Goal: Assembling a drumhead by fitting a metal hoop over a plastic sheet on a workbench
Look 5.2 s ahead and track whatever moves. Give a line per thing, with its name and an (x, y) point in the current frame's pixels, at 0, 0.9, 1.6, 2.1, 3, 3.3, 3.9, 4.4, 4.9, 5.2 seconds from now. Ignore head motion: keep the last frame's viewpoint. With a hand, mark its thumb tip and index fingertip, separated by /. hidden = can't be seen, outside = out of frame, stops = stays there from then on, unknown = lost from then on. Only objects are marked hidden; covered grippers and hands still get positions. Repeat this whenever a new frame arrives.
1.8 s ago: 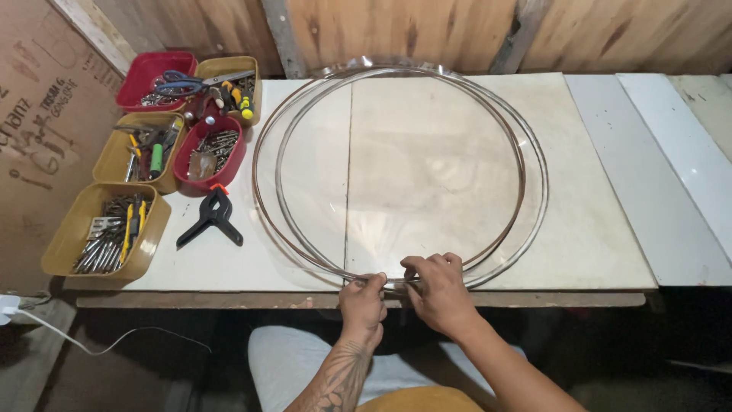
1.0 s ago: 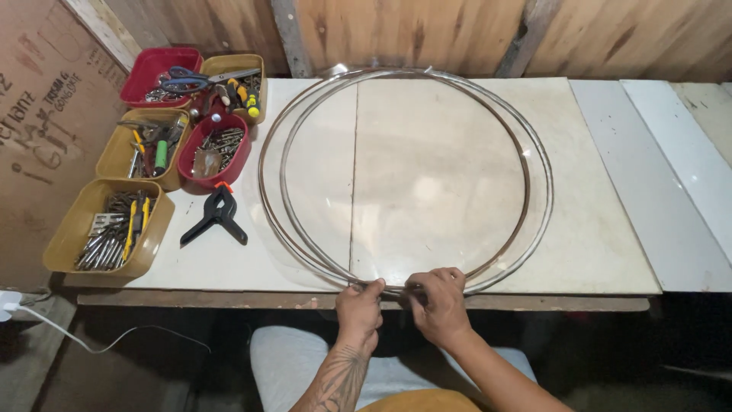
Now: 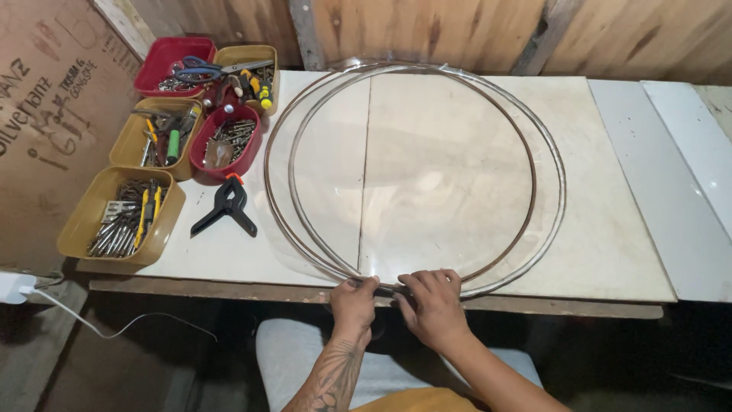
brown metal ring: (400, 176) (400, 180) (398, 175) (400, 174) (418, 177) stops
clear plastic sheet: (404, 177) (402, 180) (400, 177) (403, 177) (416, 179) (414, 178) (420, 176) stops
left hand: (375, 279)/(374, 284) (375, 273)/(373, 282) (371, 271)/(362, 285) (370, 267)/(363, 277) (373, 269)/(372, 280) (371, 269)/(366, 276) (377, 267)/(366, 272) (374, 264)/(368, 274) (361, 276)/(354, 278) (363, 282)/(360, 281)
right hand: (397, 295)/(401, 280) (393, 293)/(387, 280) (512, 264)/(509, 272) (530, 243)/(540, 243) (556, 227)/(560, 242) (545, 233)/(547, 230) (398, 287)/(396, 272) (391, 282)/(391, 272) stops

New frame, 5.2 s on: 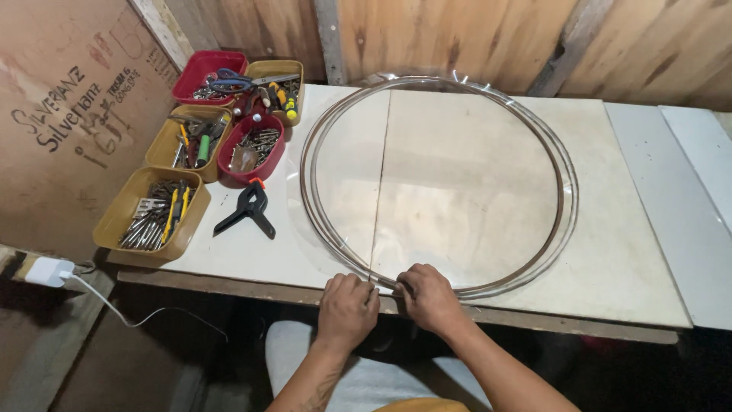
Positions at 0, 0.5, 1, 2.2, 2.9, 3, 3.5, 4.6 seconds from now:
left hand: (373, 287)/(370, 286) (387, 294)/(391, 282) (394, 312)/(382, 280) (408, 312)/(392, 287) (410, 304)/(406, 300) (411, 305)/(401, 306) (403, 298)/(401, 302) (409, 292)/(400, 307)
right hand: (400, 286)/(398, 283) (412, 294)/(410, 291) (414, 295)/(412, 293) (421, 297)/(420, 293) (427, 305)/(425, 301) (428, 306)/(424, 300) (426, 302)/(424, 302) (496, 331)/(494, 346)

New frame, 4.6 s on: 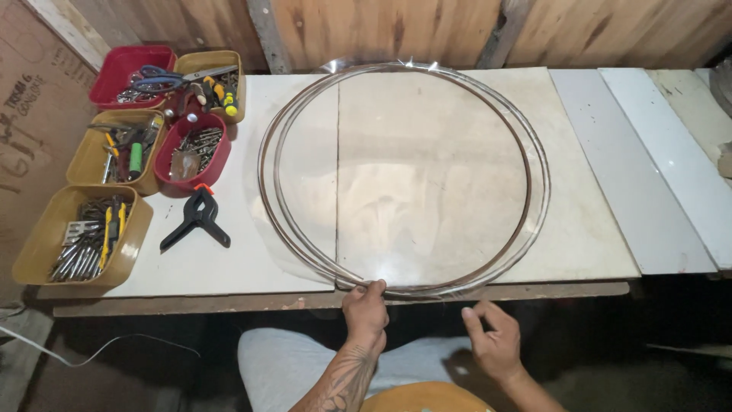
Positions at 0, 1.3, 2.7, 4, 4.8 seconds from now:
left hand: (381, 281)/(373, 298) (384, 278)/(378, 297) (388, 276)/(375, 289) (391, 274)/(380, 284) (390, 268)/(380, 279)
right hand: (467, 309)/(467, 323) (421, 283)/(424, 284) (432, 285)/(431, 291) (470, 278)/(468, 305) (524, 229)/(525, 243)

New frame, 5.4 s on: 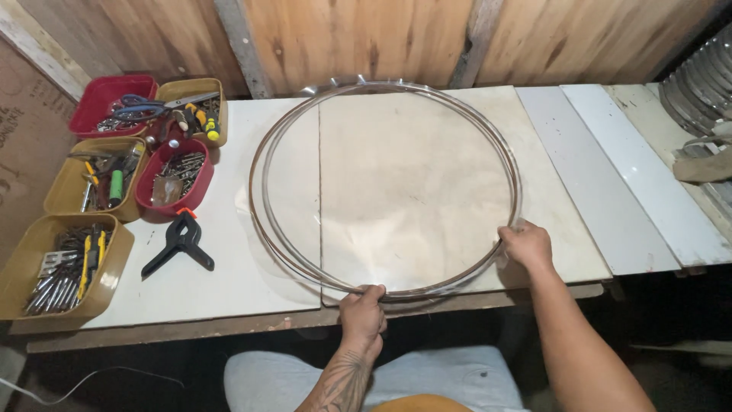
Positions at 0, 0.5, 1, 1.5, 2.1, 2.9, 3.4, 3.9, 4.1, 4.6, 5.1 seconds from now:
brown metal ring: (384, 191) (392, 187) (396, 187) (397, 184) (398, 184) (398, 186) (395, 186) (400, 187) stops
silver metal hoop: (390, 192) (393, 190) (397, 189) (397, 186) (399, 185) stops
clear plastic sheet: (384, 191) (393, 189) (396, 189) stops
left hand: (382, 287)/(373, 297) (382, 286)/(372, 296) (387, 288)/(378, 300) (386, 282)/(374, 294) (387, 281)/(372, 293) (389, 281)/(378, 293) (387, 281)/(382, 291) (393, 281)/(389, 288) (393, 281)/(389, 289) (394, 303)/(381, 276) (403, 299)/(403, 292)
right hand: (503, 228)/(508, 239) (510, 228)/(510, 237) (509, 239)/(510, 246) (516, 244)/(531, 241) (420, 296)/(417, 302) (432, 292)/(424, 295) (425, 296)/(425, 298) (408, 284)/(412, 293) (408, 283)/(416, 292) (412, 281)/(421, 293) (414, 281)/(425, 296)

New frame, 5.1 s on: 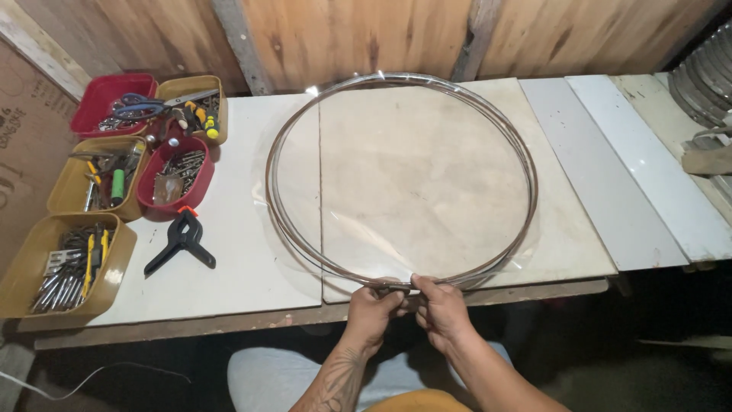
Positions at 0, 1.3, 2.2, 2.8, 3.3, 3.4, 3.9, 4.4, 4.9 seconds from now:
left hand: (404, 294)/(403, 287) (391, 275)/(392, 284) (384, 276)/(387, 285) (381, 275)/(384, 284) (380, 278)/(380, 286) (376, 277)/(378, 285) (373, 277)/(375, 284) stops
right hand: (414, 276)/(425, 291) (414, 275)/(412, 291) (426, 276)/(432, 281) (423, 279)/(427, 284) (419, 278)/(418, 284) (418, 279)/(417, 282) (514, 222)/(516, 243) (518, 219)/(517, 243) (516, 188)/(523, 202)

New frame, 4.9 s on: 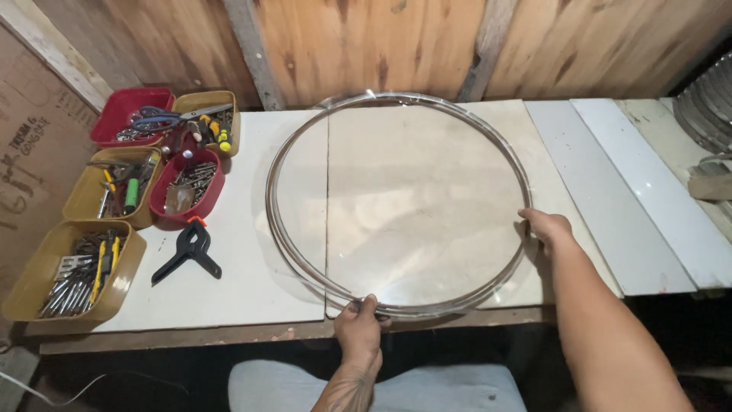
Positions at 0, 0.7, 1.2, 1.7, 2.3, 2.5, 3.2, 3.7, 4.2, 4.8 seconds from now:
brown metal ring: (399, 203) (402, 182) (410, 213) stops
right hand: (522, 212)/(529, 226) (541, 180)/(547, 192) (540, 218)/(540, 230) (441, 302)/(445, 289) (402, 315)/(404, 314) (404, 320)/(404, 314) (439, 340)/(437, 353) (428, 323)/(428, 322) (424, 311)/(424, 320) (425, 306)/(427, 319)

